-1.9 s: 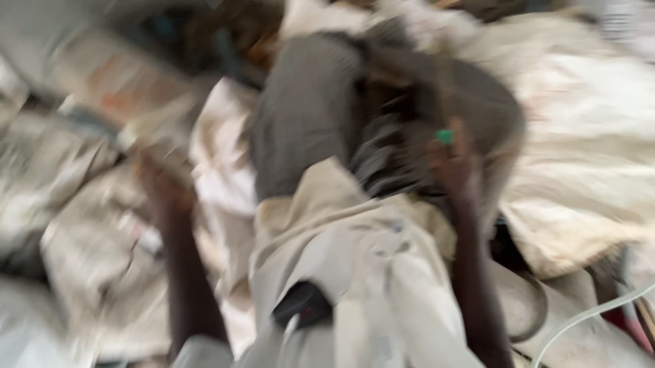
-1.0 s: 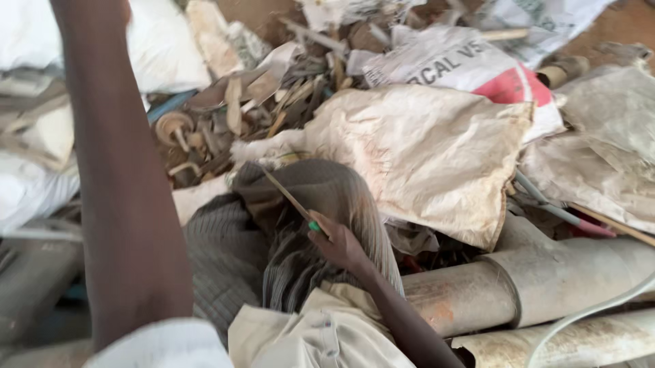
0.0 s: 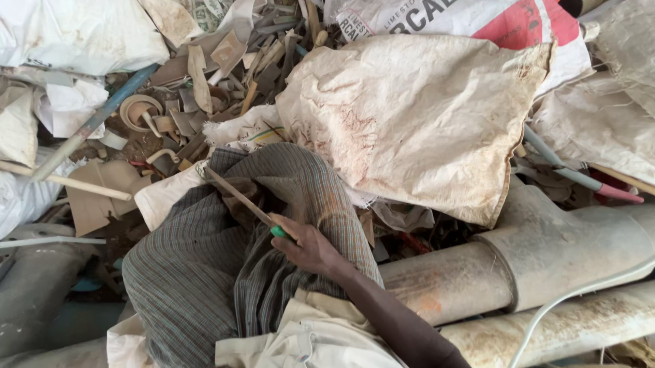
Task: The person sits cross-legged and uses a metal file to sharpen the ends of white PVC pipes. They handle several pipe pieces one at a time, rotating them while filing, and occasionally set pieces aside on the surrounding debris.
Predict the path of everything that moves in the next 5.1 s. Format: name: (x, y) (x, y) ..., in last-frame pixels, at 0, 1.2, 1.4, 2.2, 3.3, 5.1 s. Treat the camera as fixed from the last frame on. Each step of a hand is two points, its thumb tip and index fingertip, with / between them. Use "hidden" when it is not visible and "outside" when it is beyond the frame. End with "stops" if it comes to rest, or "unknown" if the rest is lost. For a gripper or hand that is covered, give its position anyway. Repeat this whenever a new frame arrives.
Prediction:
metal blade tool with green handle: (251, 206) (256, 191) (265, 187) (301, 87) (290, 87) hidden
left hand: (248, 351)/(248, 342) (239, 349)/(231, 337) (229, 263)/(225, 252) (252, 170)/(247, 160) (239, 160)/(235, 153) (244, 164)/(237, 160)
right hand: (275, 242)/(275, 216) (282, 226)/(278, 191) (287, 223)/(288, 191) (308, 100)/(308, 81) (291, 94)/(294, 93) unknown

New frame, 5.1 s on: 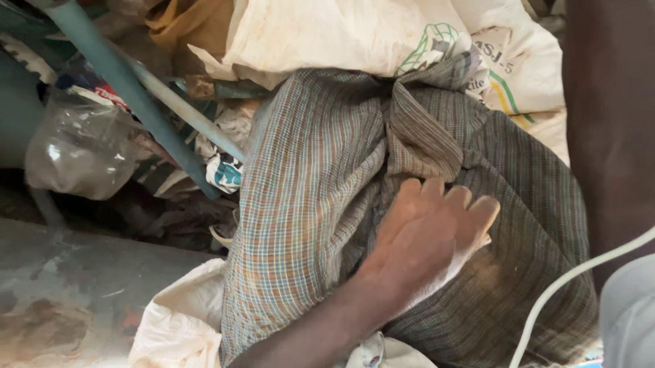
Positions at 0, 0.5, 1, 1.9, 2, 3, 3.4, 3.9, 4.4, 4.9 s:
metal blade tool with green handle: hidden hidden hidden outside outside (438, 334) (435, 300) (431, 327) (424, 316) (398, 290)
broken beige PVC piece: hidden hidden hidden outside outside (454, 317) (457, 357) (448, 364) (421, 346) (402, 322)
left hand: (485, 247)/(473, 220) (482, 241)/(473, 213) (489, 263)/(477, 225) outside/(525, 281) outside/(534, 285) outside/(441, 262) outside/(461, 304) outside/(472, 330) outside/(425, 298) outside/(413, 268)

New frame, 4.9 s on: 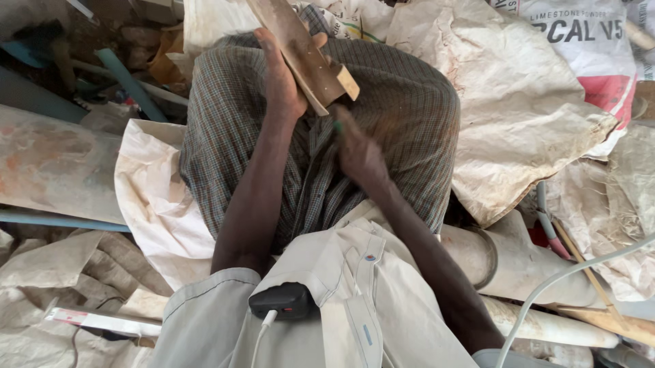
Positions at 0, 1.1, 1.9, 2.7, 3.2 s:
metal blade tool with green handle: (319, 84) (315, 85) (445, 96) (465, 107) (462, 114)
broken beige PVC piece: (297, 49) (295, 41) (459, 24) (472, 71) (470, 67)
left hand: (259, 43)/(299, 22) (258, 37)/(285, 11) (436, 9)/(464, 12) (464, 47)/(472, 57) (470, 47)/(476, 57)
right hand: (347, 133)/(341, 113) (336, 124)/(333, 95) (450, 159)/(467, 136) (447, 165)/(471, 143) (442, 166)/(464, 149)

